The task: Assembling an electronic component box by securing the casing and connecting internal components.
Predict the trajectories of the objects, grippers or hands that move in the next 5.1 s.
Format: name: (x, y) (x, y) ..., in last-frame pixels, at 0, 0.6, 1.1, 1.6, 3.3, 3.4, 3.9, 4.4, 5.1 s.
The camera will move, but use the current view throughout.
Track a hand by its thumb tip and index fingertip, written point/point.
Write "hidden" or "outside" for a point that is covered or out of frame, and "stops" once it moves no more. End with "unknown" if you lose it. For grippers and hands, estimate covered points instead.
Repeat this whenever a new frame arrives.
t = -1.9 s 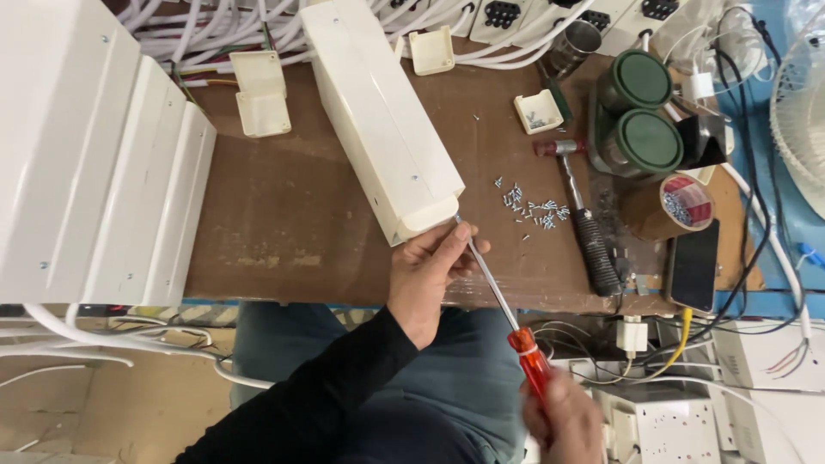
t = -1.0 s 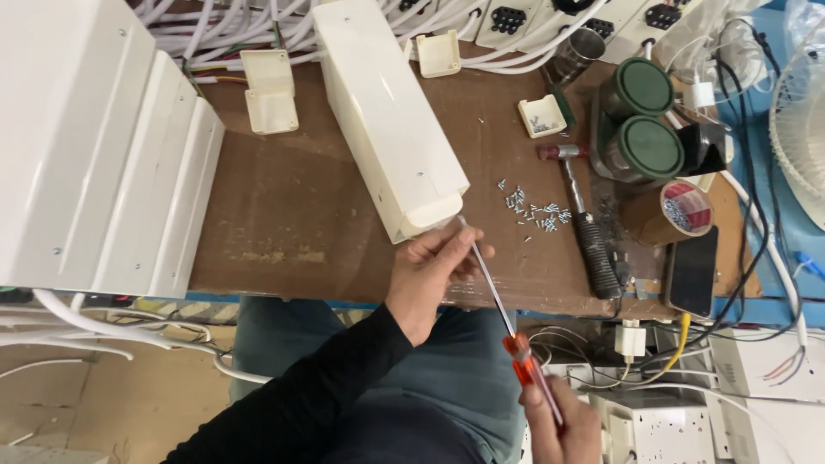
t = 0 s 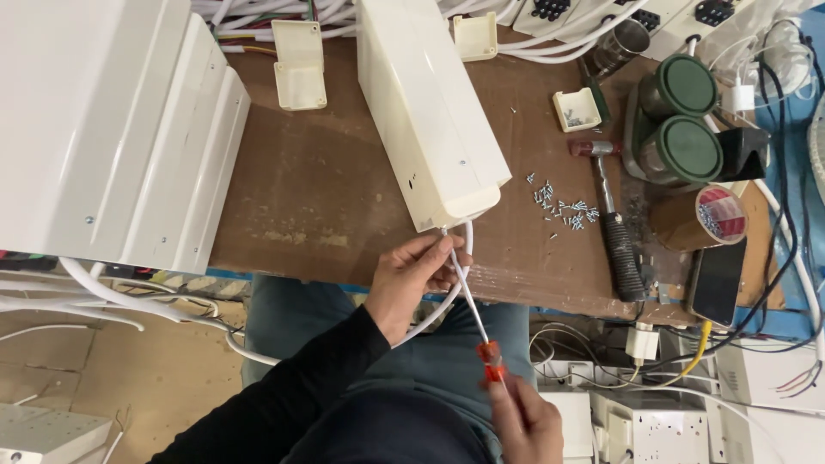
red-handled screwdriver: (486, 340) (483, 340) (489, 340) (483, 338) (484, 330) (487, 330) (485, 340) (514, 362) (546, 322)
left hand: (443, 244)/(461, 243) (444, 239)/(458, 239) (442, 238)/(456, 237) (443, 241)/(457, 238) (448, 6)/(400, 14) (450, 3)/(407, 10) (434, 2)/(414, 21) (435, 6)/(393, 10) (427, 9)/(389, 6)
right hand: (494, 385)/(495, 378) (499, 390)/(497, 389) (506, 380)/(488, 395) (521, 373)/(494, 404) (487, 365)/(494, 336) (490, 364)/(495, 336) (504, 357)/(488, 340) (521, 394)/(515, 369) (549, 349)/(562, 323)

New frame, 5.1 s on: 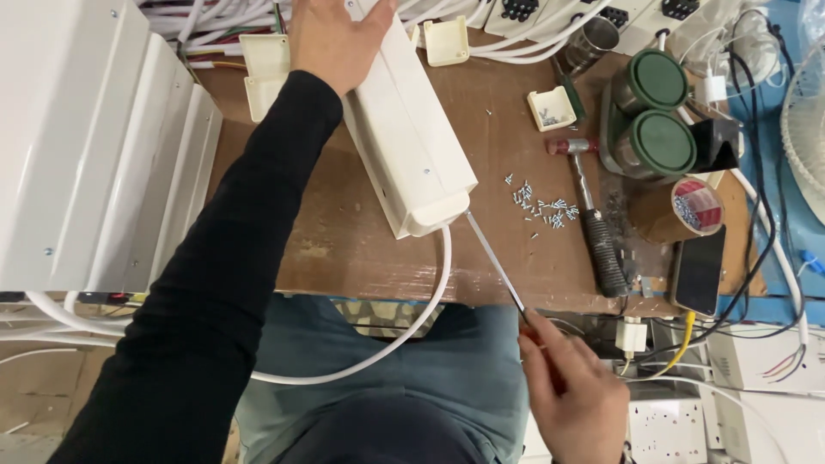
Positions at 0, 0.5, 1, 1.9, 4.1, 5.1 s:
red-handled screwdriver: (522, 311) (523, 321) (523, 314) (457, 327) (463, 329) (458, 334)
left hand: (388, 5)/(352, 4) (369, 23)/(362, 9) outside/(357, 8) (365, 14)/(358, 23) unknown
right hand: (526, 338)/(537, 311) (543, 335)/(522, 319) (550, 326)/(514, 320) (460, 356)/(465, 327) (489, 337)/(468, 343) (478, 359)/(464, 338)

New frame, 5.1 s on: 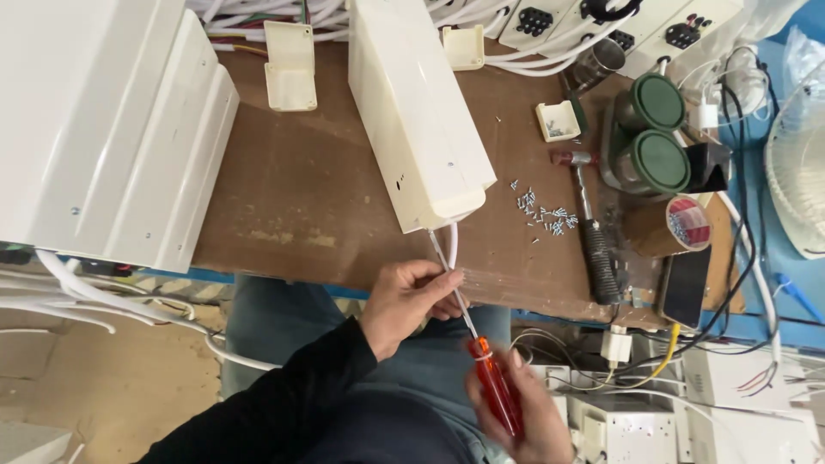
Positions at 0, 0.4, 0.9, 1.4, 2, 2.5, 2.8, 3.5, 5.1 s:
red-handled screwdriver: (476, 336) (474, 337) (469, 335) (469, 316) (502, 296) (494, 298) (500, 301) (487, 305) (496, 297)
left hand: (455, 277)/(462, 288) (456, 275)/(466, 285) (449, 270)/(463, 281) (437, 232)/(452, 240) (453, 212)/(470, 217) (447, 210)/(464, 210) (454, 220)/(460, 199) (446, 220)/(457, 208) (452, 211)/(463, 204)
right hand: (495, 361)/(481, 340) (472, 363)/(471, 341) (469, 370)/(477, 336) (492, 335)/(470, 314) (513, 321)/(510, 300) (506, 328)/(507, 302) (500, 324)/(512, 299) (511, 323)/(503, 307) (511, 204)/(565, 161)

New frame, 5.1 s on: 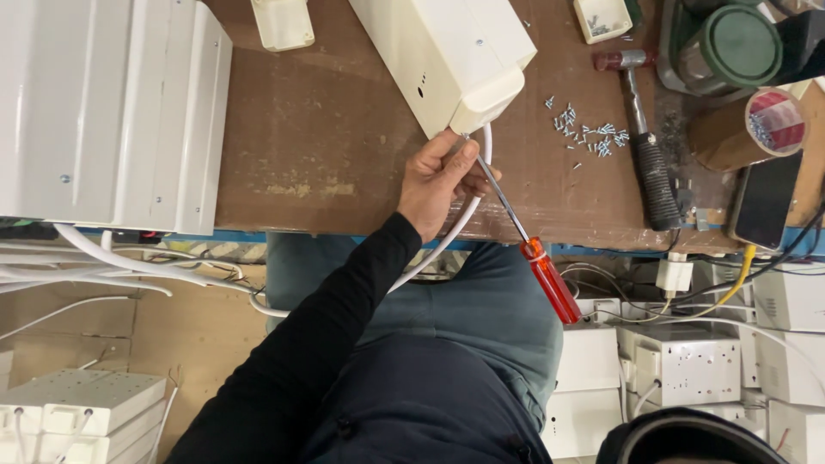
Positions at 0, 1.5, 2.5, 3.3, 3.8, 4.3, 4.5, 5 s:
red-handled screwdriver: (526, 238) (524, 238) (527, 240) (521, 240) (527, 240) (574, 214) (586, 198) (584, 193)
left hand: (469, 146)/(481, 137) (464, 159)/(470, 129) (460, 162)/(467, 128) (459, 159)/(467, 127) (455, 156)/(467, 145) (487, 145)/(495, 128) (501, 139)/(505, 120) (495, 133)/(502, 121)
right hand: (522, 88)/(609, 17) (571, 280)/(536, 256) (534, 278)/(554, 248) (565, 280)/(545, 251) (564, 281)/(546, 248) (601, 236)/(592, 218) (617, 216)/(602, 203) (608, 220)/(614, 194)

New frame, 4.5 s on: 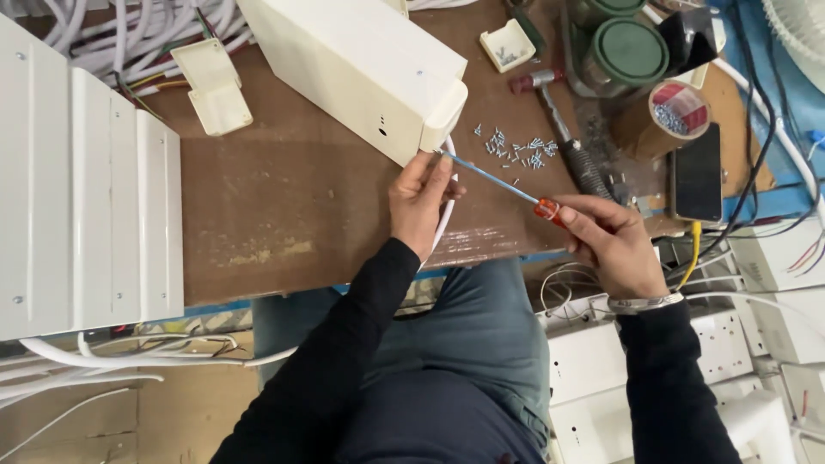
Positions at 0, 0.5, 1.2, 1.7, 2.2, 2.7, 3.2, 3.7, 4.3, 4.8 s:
red-handled screwdriver: (536, 202) (532, 199) (535, 204) (534, 213) (539, 206) (536, 209) (539, 218) (552, 236) (566, 244) (591, 249)
left hand: (446, 164)/(448, 145) (438, 160)/(444, 146) (441, 160)/(448, 146) (444, 162)/(455, 153) (443, 164)/(451, 144) (442, 164)/(453, 145) (441, 163)/(453, 146) (447, 175)/(450, 147) (408, 180)/(403, 176) (391, 174)/(386, 170)
right hand: (567, 214)/(553, 204) (559, 220)/(559, 194) (606, 202)/(557, 199) (574, 228)/(562, 201) (550, 232)/(555, 206) (549, 231)/(548, 209) (546, 244)/(550, 215) (557, 262)/(560, 234) (575, 268)/(577, 243) (598, 269)/(604, 254)

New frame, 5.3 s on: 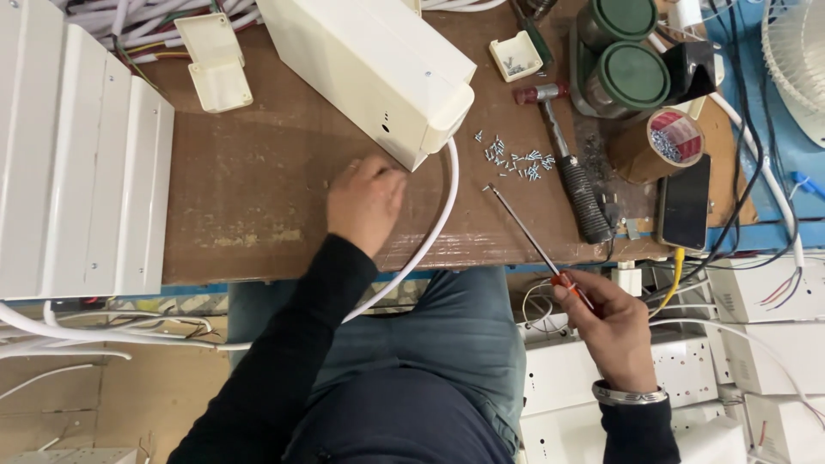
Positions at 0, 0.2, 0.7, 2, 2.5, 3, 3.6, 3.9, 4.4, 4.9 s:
red-handled screwdriver: (557, 272) (553, 270) (510, 269) (522, 265) (528, 254) (530, 249) (532, 227) stops
left hand: (398, 182)/(396, 183) (372, 176)/(371, 170) (436, 183)/(443, 164) (434, 186)/(437, 166) (446, 197)/(434, 152) (450, 198)/(438, 148) stops
right hand: (561, 292)/(565, 275) (559, 292)/(560, 276) (524, 289)/(515, 275) (529, 284)/(531, 267) (535, 275)/(535, 258) (541, 268)/(540, 254) (538, 249)/(547, 222) (536, 248)/(543, 224) (541, 245)/(548, 231) (549, 243)/(547, 242)

